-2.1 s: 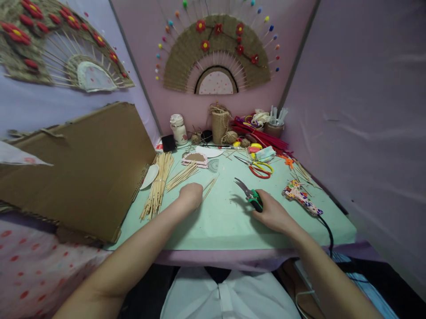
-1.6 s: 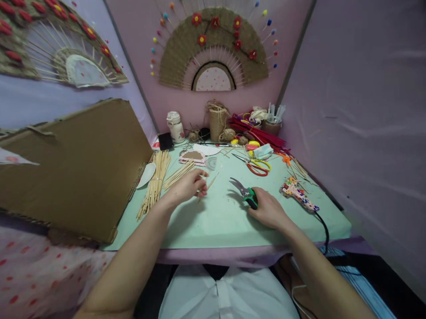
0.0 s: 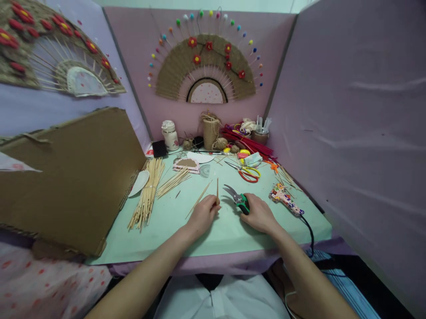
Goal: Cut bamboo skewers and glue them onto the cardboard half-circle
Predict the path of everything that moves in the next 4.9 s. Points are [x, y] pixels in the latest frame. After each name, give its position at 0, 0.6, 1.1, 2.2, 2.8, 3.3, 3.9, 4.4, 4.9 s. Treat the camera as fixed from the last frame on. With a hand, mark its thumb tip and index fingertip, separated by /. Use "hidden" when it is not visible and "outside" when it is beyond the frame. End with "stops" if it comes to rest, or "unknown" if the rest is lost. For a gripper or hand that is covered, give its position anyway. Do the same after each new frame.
green-handled pruning shears: [240, 201] [236, 172] [232, 172] [251, 189] [245, 193] [245, 193] [247, 194] [252, 185] [252, 194]
bamboo skewer: [218, 192] [221, 194] [220, 194] [217, 201] [217, 203] [218, 204] [217, 205] [219, 201] [218, 195]
left hand: [218, 206]/[218, 209] [219, 207]/[221, 209] [218, 206]/[223, 206] [221, 190]/[225, 188] [219, 191]/[224, 192] [220, 191]/[226, 192] [220, 192]/[227, 196] [222, 191]/[226, 189] [220, 195]/[223, 192]
right hand: [244, 212]/[242, 199] [224, 182]/[228, 177] [222, 180]/[225, 176] [259, 203]/[254, 191] [254, 204]/[243, 187] [255, 206]/[244, 188] [259, 206]/[249, 193] [258, 200]/[255, 192] [254, 209]/[249, 197]

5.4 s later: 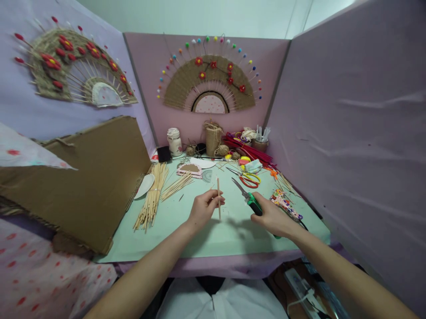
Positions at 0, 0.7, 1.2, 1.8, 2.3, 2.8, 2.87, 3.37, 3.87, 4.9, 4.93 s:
green-handled pruning shears: [251, 199] [246, 180] [249, 187] [257, 185] [249, 196] [247, 196] [247, 196] [248, 197] [255, 194] [245, 211] [245, 211]
bamboo skewer: [219, 198] [233, 214] [229, 253] [222, 201] [223, 206] [222, 207] [222, 207] [222, 206] [215, 194] hidden hidden
left hand: [222, 196]/[223, 196] [237, 216]/[239, 216] [235, 230]/[239, 234] [226, 196]/[226, 194] [228, 196]/[228, 199] [228, 196]/[228, 197] [228, 196]/[228, 198] [228, 197]/[228, 199] [220, 184]/[217, 182] unknown
right hand: [253, 214]/[250, 205] [235, 197]/[239, 190] [237, 214]/[235, 200] [253, 199]/[249, 186] [260, 209]/[249, 194] [259, 208]/[250, 195] [259, 207]/[250, 195] [258, 208]/[249, 195] [261, 209]/[252, 194] [250, 223]/[248, 216] [250, 223]/[247, 216]

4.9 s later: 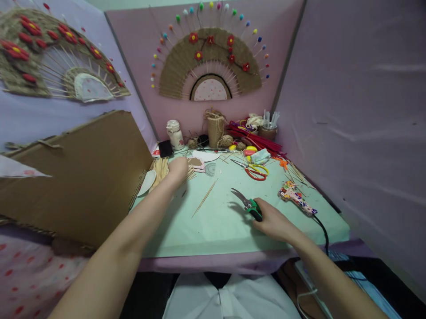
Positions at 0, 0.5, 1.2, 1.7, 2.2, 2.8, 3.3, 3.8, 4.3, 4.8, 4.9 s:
green-handled pruning shears: [251, 206] [251, 207] [250, 208] [250, 209] [249, 208] [250, 188] [247, 189] stops
bamboo skewer: [205, 198] [213, 187] [217, 179] [218, 191] [218, 192] [219, 196] stops
left hand: [189, 170]/[189, 169] [206, 194]/[207, 191] [217, 174]/[218, 174] [221, 193]/[222, 194] [222, 193]/[222, 194] [223, 196]/[227, 196] [223, 197]/[225, 198] stops
right hand: [256, 220]/[254, 212] [255, 220]/[253, 212] [254, 221]/[252, 211] [254, 221]/[251, 211] [254, 220]/[251, 210] [259, 202]/[248, 183] [257, 204]/[245, 185] [257, 202]/[247, 186] [256, 202]/[245, 185] [258, 202]/[252, 192] [260, 202]/[252, 192]

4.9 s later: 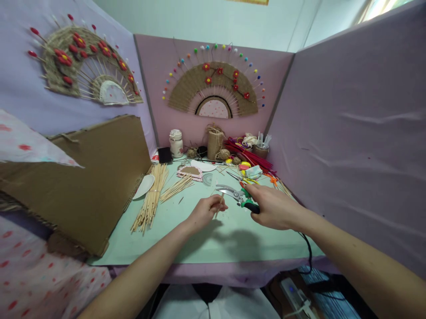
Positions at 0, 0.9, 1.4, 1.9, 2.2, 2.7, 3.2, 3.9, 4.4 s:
green-handled pruning shears: [244, 198] [253, 201] [250, 211] [251, 215] [253, 214] [251, 213] [251, 210] [228, 175] [226, 177]
bamboo skewer: [219, 206] [200, 173] hidden hidden hidden hidden hidden hidden hidden
bamboo skewer: hidden [206, 201] [206, 201] [216, 195] [219, 184] [219, 195] [217, 197] [218, 197] [215, 205]
left hand: [222, 205]/[223, 207] [198, 183]/[201, 182] [180, 182]/[180, 180] [218, 200]/[217, 195] [214, 194]/[219, 188] [217, 205]/[218, 207] [215, 207]/[217, 208] [214, 209]/[216, 210] [217, 195]/[219, 198]
right hand: [256, 211]/[250, 201] [252, 212]/[252, 208] [249, 222]/[249, 218] [249, 225]/[248, 220] [249, 223]/[250, 219] [247, 223]/[247, 218] [248, 221]/[247, 214] [219, 184]/[220, 180] [219, 185]/[221, 182]

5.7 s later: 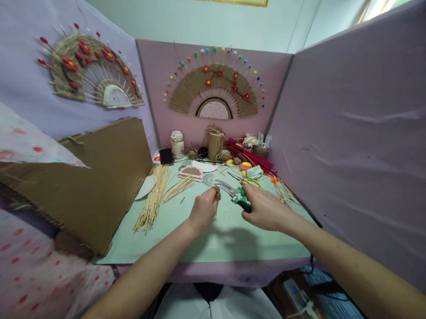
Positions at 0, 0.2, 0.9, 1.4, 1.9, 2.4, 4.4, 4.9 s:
green-handled pruning shears: [240, 198] [238, 198] [238, 198] [238, 198] [238, 198] [238, 195] [242, 187] [244, 177]
small bundle of short bamboo skewers: hidden hidden hidden hidden hidden hidden [184, 151] [206, 184]
left hand: [217, 194]/[220, 196] [217, 194]/[220, 197] [217, 194]/[220, 196] [217, 194]/[220, 195] [217, 195]/[221, 195] [220, 195]/[223, 198] [191, 158]/[189, 161] [211, 189]/[209, 193]
right hand: [246, 209]/[246, 201] [244, 210]/[245, 202] [243, 211]/[245, 202] [242, 210]/[244, 201] [242, 210]/[245, 201] [247, 205]/[246, 200] [235, 191]/[236, 187] [237, 184]/[237, 177]

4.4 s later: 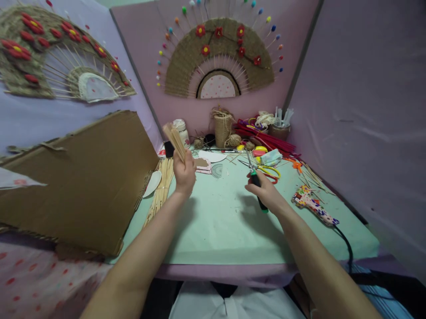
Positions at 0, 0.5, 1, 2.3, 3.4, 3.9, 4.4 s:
green-handled pruning shears: [256, 181] [257, 167] [225, 173] [220, 182] [293, 106] [283, 109] [272, 112]
small bundle of short bamboo skewers: [177, 144] [212, 179] [194, 172] [207, 176] [201, 179] [202, 181] [205, 181]
left hand: [189, 150]/[189, 154] [218, 183]/[217, 187] [212, 175]/[210, 180] [224, 182]/[221, 183] [214, 178]/[214, 188] [213, 177]/[215, 188] [214, 178]/[218, 190]
right hand: [246, 185]/[247, 179] [249, 176]/[249, 167] [224, 183]/[227, 179] [221, 191]/[222, 176] [293, 98]/[303, 106] unknown

